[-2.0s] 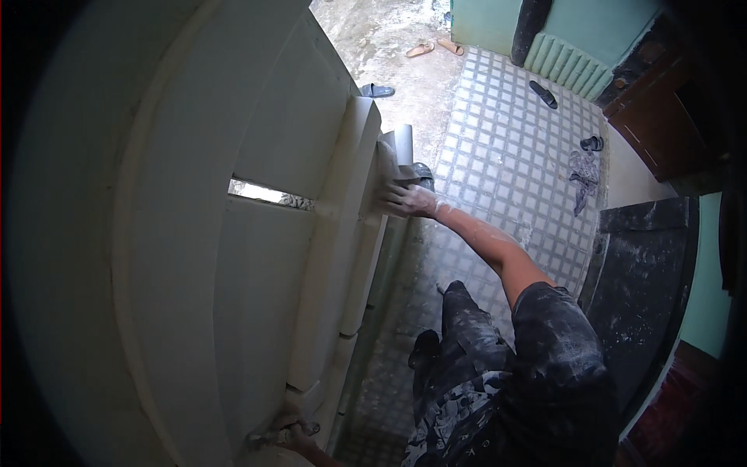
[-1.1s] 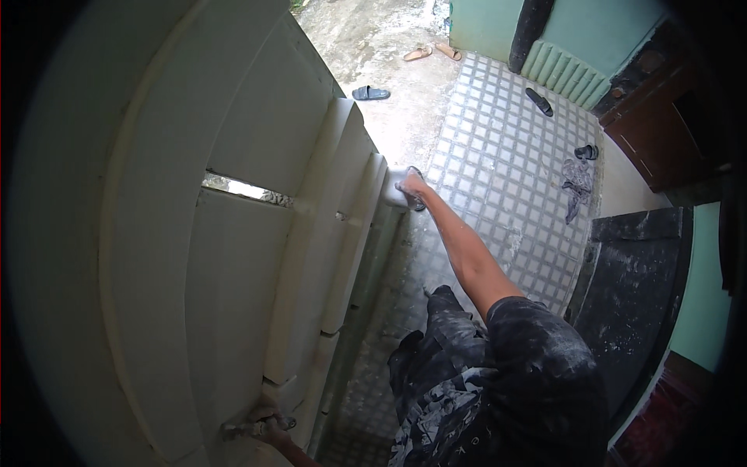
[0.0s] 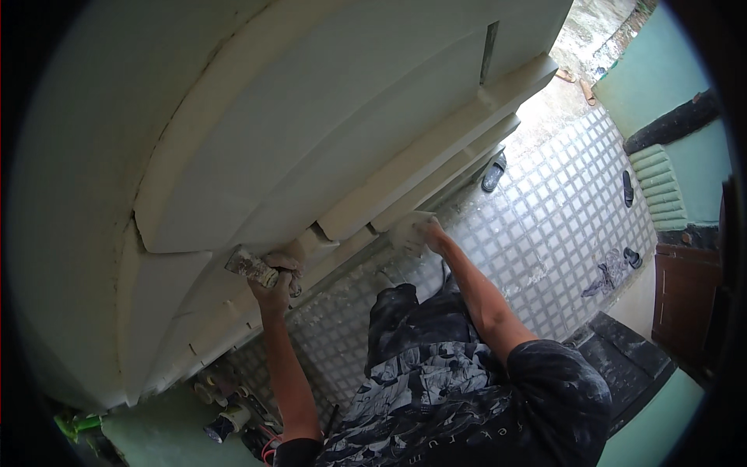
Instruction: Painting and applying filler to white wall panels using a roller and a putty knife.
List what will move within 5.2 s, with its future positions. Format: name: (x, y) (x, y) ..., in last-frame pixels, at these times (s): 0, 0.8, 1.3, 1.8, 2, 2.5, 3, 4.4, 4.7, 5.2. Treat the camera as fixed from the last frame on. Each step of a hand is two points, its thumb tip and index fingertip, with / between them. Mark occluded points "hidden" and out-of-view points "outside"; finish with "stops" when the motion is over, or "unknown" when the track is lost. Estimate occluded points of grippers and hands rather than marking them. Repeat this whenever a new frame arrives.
curled sandpaper sheet: (413, 230) (410, 226) (501, 260) (522, 140) (530, 123) (528, 128) (524, 136) (379, 252) (379, 237) (375, 284)
putty knife with dark handle: (259, 271) (285, 261) (277, 265) (255, 283) (253, 286) (250, 291) (250, 287) (312, 316) (321, 398) (301, 422)
left hand: (288, 270)/(285, 268) (304, 260)/(306, 264) (301, 261)/(299, 262) (287, 269)/(277, 275) (281, 273)/(272, 277) (278, 278)/(269, 281) (276, 275)/(268, 277) (325, 320)/(328, 321) (335, 393)/(333, 391) (307, 412)/(301, 411)
right hand: (410, 224)/(407, 219) (390, 251)/(377, 235) (508, 236)/(515, 236) (500, 152)/(496, 134) (520, 144)/(517, 129) (525, 139)/(522, 131) (511, 143)/(504, 124) (395, 255)/(375, 249) (354, 254)/(345, 242) (372, 276)/(372, 267)

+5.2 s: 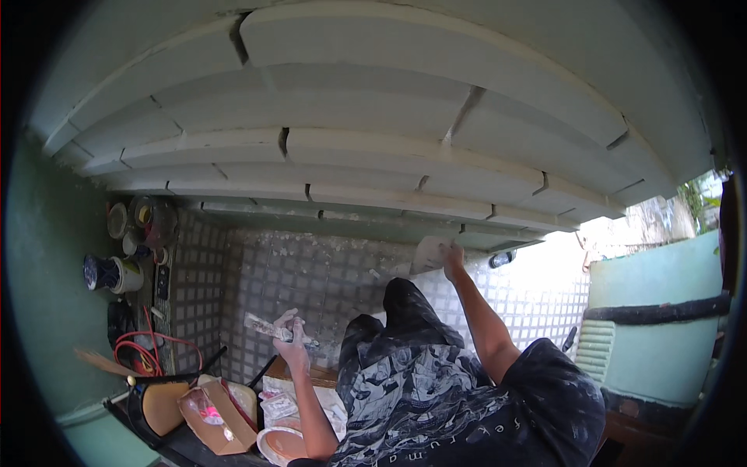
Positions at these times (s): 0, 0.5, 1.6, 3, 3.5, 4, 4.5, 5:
curled sandpaper sheet: (432, 253) (440, 236) (366, 238) (444, 213) (356, 195) (344, 195) (324, 272) (354, 262)
putty knife with dark handle: (278, 332) (283, 230) (307, 159) (319, 373) (340, 332) (360, 376) (310, 323) (296, 267)
left hand: (298, 324)/(293, 318) (308, 231)/(314, 218) (318, 162)/(326, 162) (325, 362)/(324, 357) (349, 318)/(349, 314) (363, 361)/(360, 360) (325, 306)/(305, 302) (326, 257)/(304, 244)
right hand: (440, 245)/(440, 240) (440, 234)/(446, 235) (370, 242)/(369, 233) (414, 212)/(413, 199) (337, 210)/(334, 204) (321, 204)/(319, 202) (329, 265)/(317, 262) (382, 288)/(377, 272)

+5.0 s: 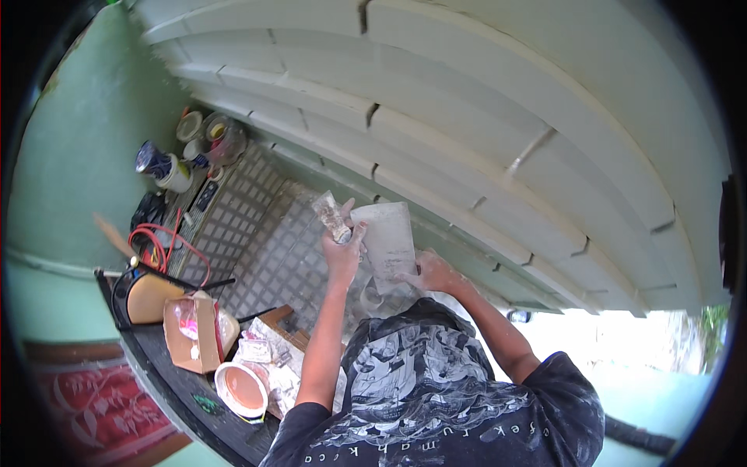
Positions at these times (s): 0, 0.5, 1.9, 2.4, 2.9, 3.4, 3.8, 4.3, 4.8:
curled sandpaper sheet: (388, 243) (431, 248) (510, 258) (507, 257) (493, 247) (484, 247) (465, 227) (431, 196) (403, 188)
putty knife with dark handle: (335, 222) (388, 229) (478, 276) (470, 273) (458, 265) (450, 256) (391, 265) (351, 316) (343, 340)
left hand: (365, 225)/(351, 206) (410, 227)/(403, 215) (479, 273)/(486, 272) (469, 264)/(481, 257) (457, 258)/(465, 250) (441, 255)/(451, 246) (390, 277)/(395, 261) (363, 310)/(355, 302) (345, 330)/(337, 325)
right hand: (401, 278)/(404, 263) (447, 286)/(460, 285) (495, 261)/(503, 248) (501, 265)/(502, 255) (487, 261)/(487, 252) (477, 259)/(472, 247) (457, 240)/(450, 229) (428, 212)/(417, 206) (400, 198)/(395, 196)

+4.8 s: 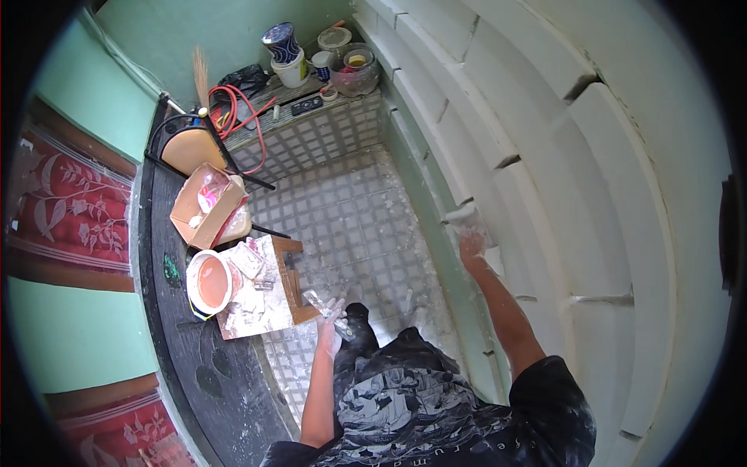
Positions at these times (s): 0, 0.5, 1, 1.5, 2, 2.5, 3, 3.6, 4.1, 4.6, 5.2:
curled sandpaper sheet: (473, 232) (449, 234) (394, 265) (427, 277) (347, 249) (322, 256) (296, 250) (312, 181) (373, 92) (426, 83) (409, 74)
putty knife with dark handle: (328, 315) (315, 284) (375, 246) (412, 263) (438, 278) (410, 265) (425, 173) (436, 55) (441, 61) (444, 87) (441, 62)
left hand: (337, 309)/(333, 299) (328, 287)/(327, 274) (378, 259)/(381, 257) (410, 274)/(423, 265) (350, 224)/(345, 218) (322, 234)/(321, 226) (297, 228)/(295, 223) (311, 165)/(311, 161) (393, 69)/(387, 63) (437, 55)/(407, 56) (422, 41)/(397, 37)
right hand: (464, 239)/(461, 234) (444, 226)/(444, 221) (384, 264)/(412, 249) (402, 293)/(420, 275) (427, 297)/(433, 294) (398, 283)/(409, 281) (419, 191)/(431, 180) (435, 69)/(447, 60) (441, 72)/(452, 61) (434, 100)/(451, 89) (437, 72)/(448, 65)

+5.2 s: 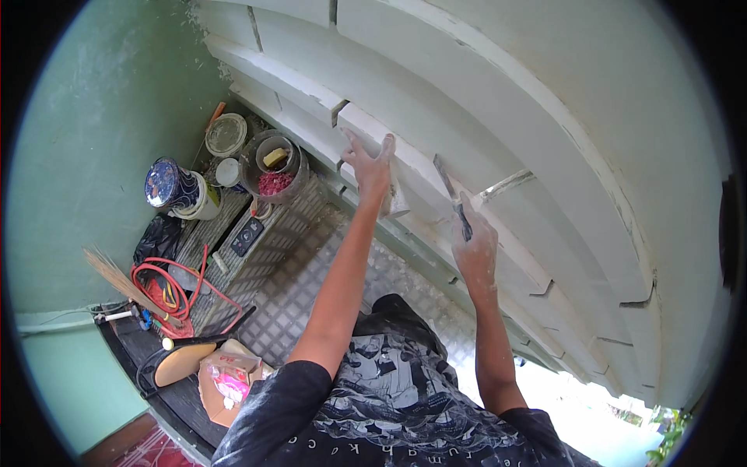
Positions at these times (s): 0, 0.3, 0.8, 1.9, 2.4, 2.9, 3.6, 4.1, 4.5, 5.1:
putty knife with dark handle: (454, 197) (458, 196) (457, 193) (441, 181) (437, 179) (428, 167) (410, 146) (427, 167) (407, 147) (379, 122)
right hand: (458, 221)/(464, 199) (462, 213)/(467, 196) (464, 213)/(470, 196) (448, 203)/(456, 187) (443, 200)/(450, 185) (437, 189)/(443, 176) (421, 172)/(427, 158) (434, 184)/(440, 172) (413, 165)/(421, 156) (395, 146)/(403, 137)

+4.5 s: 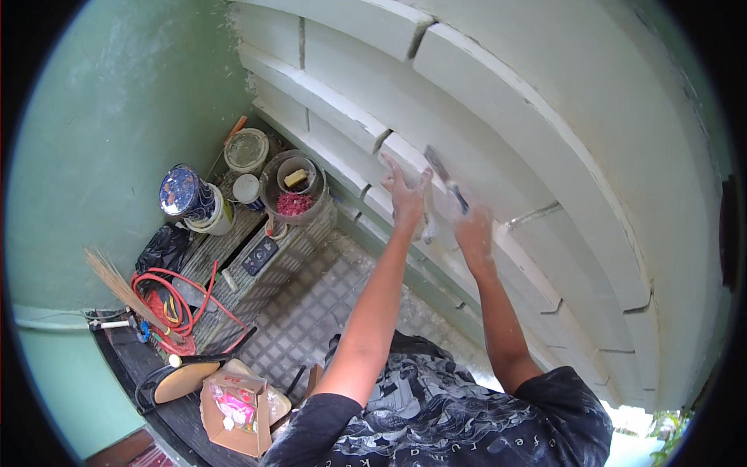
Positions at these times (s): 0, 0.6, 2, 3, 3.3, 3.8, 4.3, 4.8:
curled sandpaper sheet: (426, 225) (426, 223) (408, 225) (302, 345) (291, 334) (285, 326) (297, 308) (374, 288)
putty knife with dark handle: (447, 179) (422, 153) (481, 217) (461, 191) (438, 168) (442, 176) (456, 191) (490, 230)
left hand: (432, 173)/(382, 156) (426, 172)/(382, 155) (419, 168)/(377, 151) (269, 333)/(260, 326) (257, 328)/(257, 324) (254, 314)/(256, 315) (264, 290)/(267, 294) (361, 251)/(361, 244)
right hand: (452, 196)/(458, 188) (436, 177)/(441, 169) (487, 242)/(492, 232) (463, 203)/(465, 203) (439, 180)/(449, 179) (444, 189)/(452, 185) (459, 206)/(465, 207) (489, 246)/(494, 246)

